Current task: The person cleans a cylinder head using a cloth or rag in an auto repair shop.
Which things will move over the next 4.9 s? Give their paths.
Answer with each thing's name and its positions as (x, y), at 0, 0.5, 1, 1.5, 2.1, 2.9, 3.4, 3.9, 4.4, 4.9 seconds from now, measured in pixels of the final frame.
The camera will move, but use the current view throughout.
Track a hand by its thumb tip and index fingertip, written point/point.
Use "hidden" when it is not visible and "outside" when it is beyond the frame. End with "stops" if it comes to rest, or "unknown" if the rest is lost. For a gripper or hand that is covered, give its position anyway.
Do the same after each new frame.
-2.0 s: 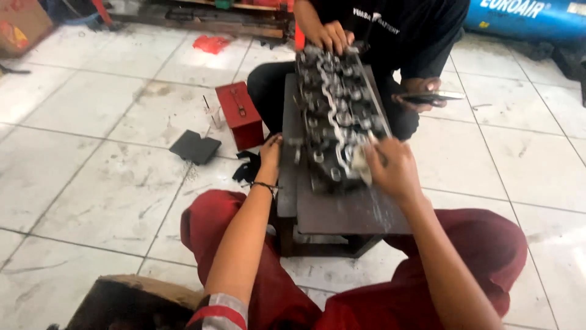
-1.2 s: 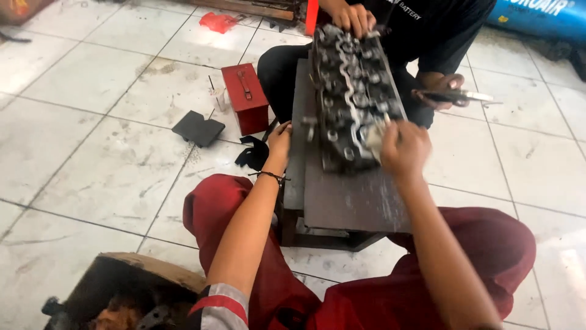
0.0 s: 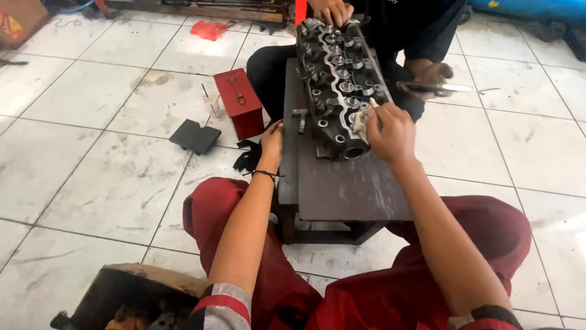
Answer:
metal cylinder head: (342, 87) (361, 191) (349, 117) (357, 124) (371, 178) (354, 141) (354, 131) (348, 100) (356, 132) (340, 69)
cream cloth rag: (363, 121) (400, 266) (393, 160) (395, 170) (413, 256) (391, 197) (392, 185) (388, 147) (403, 187) (365, 95)
right hand: (373, 113)/(375, 118) (408, 272)/(408, 271) (414, 150)/(406, 154) (401, 164)/(404, 167) (422, 253)/(417, 245) (393, 196)/(401, 197) (409, 174)/(408, 176) (396, 148)/(397, 133) (427, 196)/(407, 191) (352, 107)/(368, 104)

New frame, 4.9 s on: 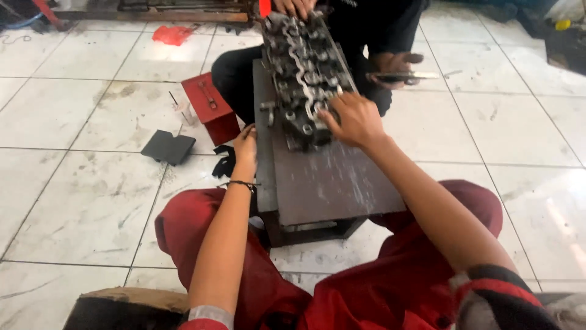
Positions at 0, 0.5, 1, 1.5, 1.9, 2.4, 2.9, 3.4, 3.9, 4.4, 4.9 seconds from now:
metal cylinder head: (306, 78) (326, 160) (308, 77) (329, 166) (314, 85) (331, 152) (319, 88) (331, 139) (325, 104) (330, 129) (330, 102)
cream cloth rag: (333, 101) (364, 217) (332, 96) (361, 229) (348, 106) (364, 203) (347, 118) (361, 186) (357, 144) (356, 176) (366, 144)
left hand: (253, 129)/(256, 125) (257, 131)/(259, 127) (258, 130)/(259, 124) (258, 130)/(260, 125) (259, 127)/(260, 123) (258, 127)/(259, 123) (261, 125)/(261, 121) (259, 127)/(260, 124) (262, 128)/(262, 123) (226, 65)/(234, 78) (244, 86)/(255, 93)
right hand: (322, 114)/(337, 110) (368, 220)/(366, 212) (325, 96)/(338, 104) (374, 222)/(370, 226) (344, 105)/(353, 114) (347, 222)/(357, 210) (351, 109)/(356, 125) (363, 193)/(363, 194) (368, 131)/(368, 142) (355, 175)/(361, 177) (379, 133)/(382, 143)

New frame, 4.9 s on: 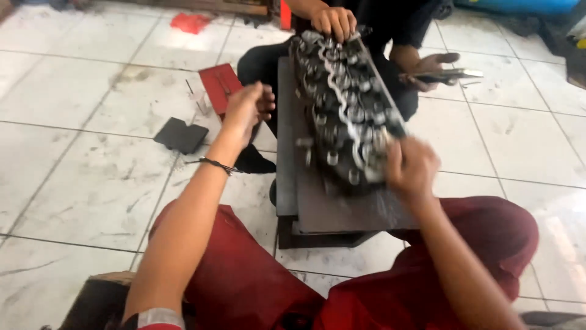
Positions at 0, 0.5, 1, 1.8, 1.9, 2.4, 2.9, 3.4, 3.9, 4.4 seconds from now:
metal cylinder head: (346, 108) (343, 109) (357, 165) (346, 149) (349, 168) (340, 84) (349, 164) (340, 108) (337, 110) (342, 146)
cream cloth rag: (379, 154) (372, 152) (391, 229) (375, 203) (377, 237) (360, 118) (379, 221) (362, 154) (359, 151) (368, 204)
left hand: (258, 84)/(268, 91) (245, 88)/(247, 95) (234, 94)/(233, 102) (291, 207)/(285, 179) (294, 230)/(287, 203) (294, 125)/(292, 106) (289, 219)/(286, 184) (292, 152)/(279, 134) (283, 166)/(285, 124) (280, 218)/(284, 175)
right hand: (394, 144)/(396, 155) (370, 155)/(378, 162) (407, 222)/(402, 225) (373, 212)/(377, 214) (377, 240)/(377, 237) (361, 113)/(366, 118) (374, 226)/(380, 227) (373, 143)/(377, 155) (357, 149)/(363, 157) (378, 197)/(377, 204)

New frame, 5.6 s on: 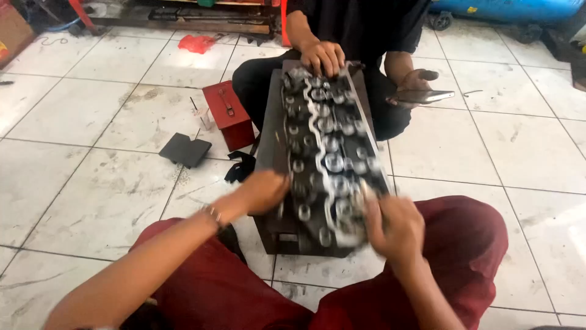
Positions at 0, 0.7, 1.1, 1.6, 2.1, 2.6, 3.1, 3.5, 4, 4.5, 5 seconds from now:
metal cylinder head: (331, 154) (326, 145) (326, 167) (323, 106) (326, 162) (328, 110) stops
cream cloth rag: (361, 211) (353, 191) (362, 218) (342, 136) (352, 213) (348, 143) (347, 138) (347, 142) (345, 142) (348, 141) (352, 139)
left hand: (291, 180)/(276, 195) (281, 166)/(264, 187) (288, 189)/(268, 207) (283, 119)/(274, 136) (283, 176)/(264, 196) (285, 120)/(274, 136) (283, 118)/(274, 138) (282, 117)/(277, 136) (287, 123)/(281, 131) (287, 136)/(279, 125) (288, 136)/(282, 123)
right hand: (373, 202)/(371, 208) (349, 198)/(358, 201) (356, 220)/(363, 227) (341, 131)/(351, 141) (348, 210)/(353, 218) (349, 135)/(356, 149) (347, 135)/(352, 145) (348, 135)/(351, 143) (348, 136)/(352, 143) (345, 140)/(347, 141) (350, 142)/(352, 142)

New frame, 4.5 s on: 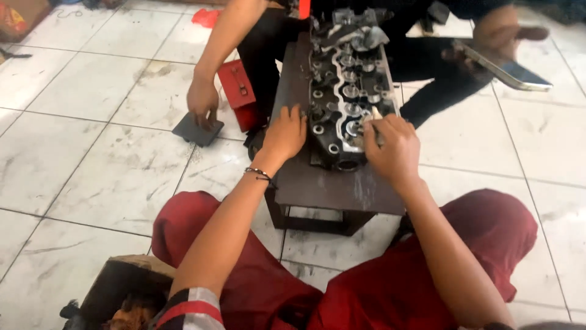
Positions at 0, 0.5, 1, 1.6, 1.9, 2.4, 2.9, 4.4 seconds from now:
cream cloth rag: (370, 126) (375, 125) (372, 128) (368, 124) (353, 131) (274, 90) (267, 77) (290, 74)
small soiled rag: hidden hidden hidden hidden hidden (419, 129) (427, 118) (419, 121)
left hand: (304, 119)/(296, 107) (305, 118)/(299, 104) (307, 120)/(301, 105) (350, 123)/(346, 86) (354, 117)/(355, 109) (248, 70)/(262, 71) (265, 56)/(274, 69) (294, 66)/(282, 57)
right hand: (367, 125)/(369, 127) (373, 128)/(375, 127) (372, 129)/(373, 127) (390, 101)/(382, 104) (371, 105)/(367, 102) (431, 96)/(426, 92) (419, 101)/(415, 102) (409, 108)/(406, 108)

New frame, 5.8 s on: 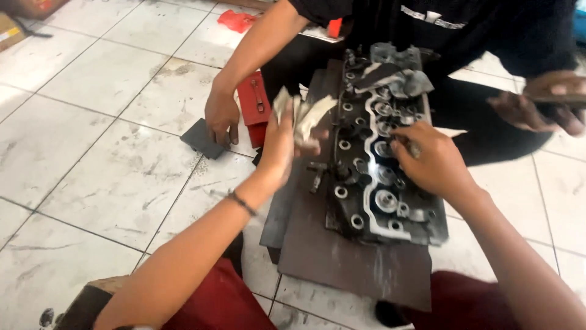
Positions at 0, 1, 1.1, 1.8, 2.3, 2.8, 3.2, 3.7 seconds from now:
cream cloth rag: (302, 116) (315, 132) (319, 136) (344, 167) (365, 151) (361, 167) (379, 166) (374, 179)
small soiled rag: (412, 148) (444, 169) (447, 169) (469, 198) hidden hidden hidden hidden
left hand: (289, 103)/(305, 104) (302, 116)/(314, 124) (307, 121)/(317, 127) (349, 177)/(358, 156) (359, 161)/(380, 131) (360, 176)/(371, 162) (377, 169)/(390, 155) (365, 188)/(388, 180)
right hand: (395, 147)/(392, 134) (440, 143)/(433, 146) (441, 145)/(433, 145) (444, 194)/(432, 179) (438, 193)/(426, 175) stops

